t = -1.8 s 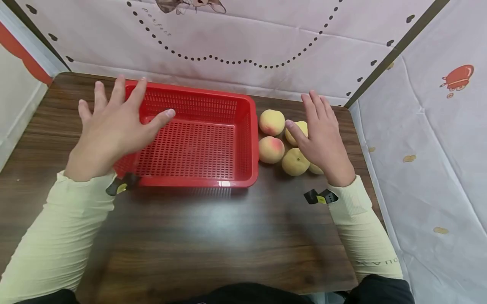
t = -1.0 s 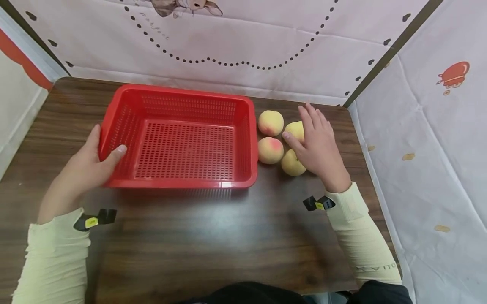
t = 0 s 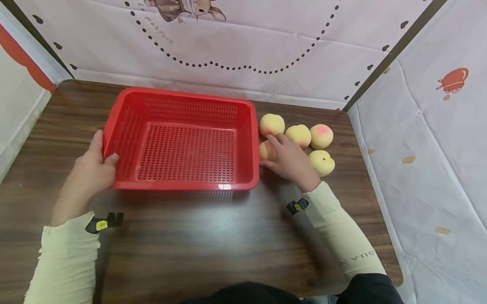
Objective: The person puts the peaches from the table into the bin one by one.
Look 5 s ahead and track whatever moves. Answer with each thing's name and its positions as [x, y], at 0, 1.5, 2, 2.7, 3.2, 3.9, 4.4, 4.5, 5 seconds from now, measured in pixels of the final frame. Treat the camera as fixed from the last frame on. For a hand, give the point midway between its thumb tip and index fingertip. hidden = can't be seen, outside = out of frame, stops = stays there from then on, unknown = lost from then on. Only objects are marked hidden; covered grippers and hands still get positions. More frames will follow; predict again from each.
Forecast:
yellow peach with pink blush: [268, 151] [265, 153] [267, 151] [270, 146] [272, 143] [274, 140] [271, 137] [270, 137] [263, 135]
right hand: [252, 149] [248, 153] [250, 152] [256, 149] [260, 146] [260, 143] [257, 141] [256, 140] [249, 139]

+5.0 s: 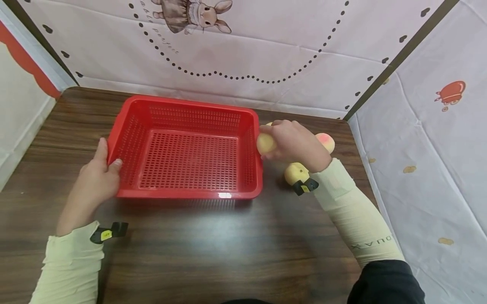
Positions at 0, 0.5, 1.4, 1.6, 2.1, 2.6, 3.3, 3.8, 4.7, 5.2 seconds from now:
yellow peach with pink blush: [267, 144] [260, 140] [250, 137] [249, 138] [245, 135] [239, 133] [231, 131] [225, 129] [214, 124] [208, 123]
right hand: [252, 147] [247, 145] [237, 144] [235, 144] [231, 141] [227, 139] [218, 136] [211, 134] [201, 130] [194, 129]

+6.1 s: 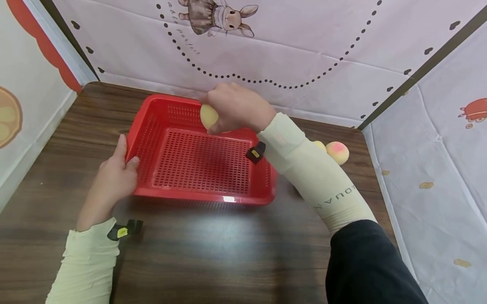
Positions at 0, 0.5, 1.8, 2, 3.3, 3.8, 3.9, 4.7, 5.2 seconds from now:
yellow peach with pink blush: [211, 117] [201, 114] [175, 104] [172, 101] [157, 93] [158, 96] [159, 98] [163, 108] [165, 112]
right hand: [201, 124] [190, 122] [165, 111] [161, 108] [148, 100] [148, 104] [149, 106] [152, 114] [153, 118]

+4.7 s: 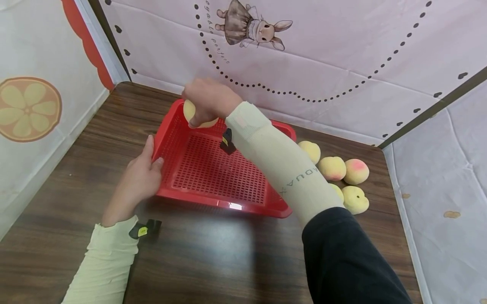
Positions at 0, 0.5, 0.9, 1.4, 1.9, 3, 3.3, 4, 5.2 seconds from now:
yellow peach with pink blush: [193, 112] [193, 116] [193, 120] [193, 125] [194, 130] [192, 138] stops
right hand: [181, 117] [182, 121] [181, 125] [181, 130] [181, 135] [180, 145] stops

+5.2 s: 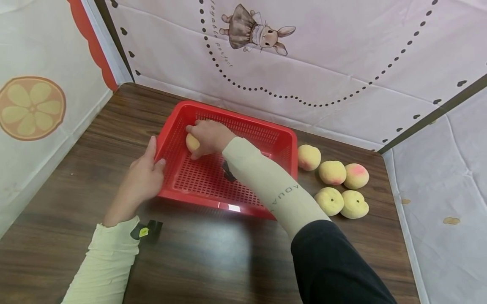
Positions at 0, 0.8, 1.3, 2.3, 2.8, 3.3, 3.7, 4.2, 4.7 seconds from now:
right hand: [180, 146] [181, 142] [182, 140] [204, 143] [219, 144] [238, 145] [253, 146] [275, 146] [290, 149]

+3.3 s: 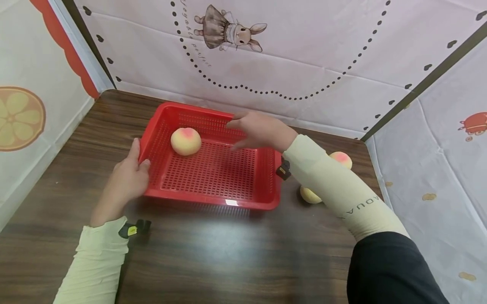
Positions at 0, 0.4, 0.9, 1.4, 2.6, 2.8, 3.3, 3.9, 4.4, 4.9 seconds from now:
right hand: [220, 142] [235, 142] [256, 140] [271, 142] [284, 146] [282, 146] [277, 148] [271, 150] stops

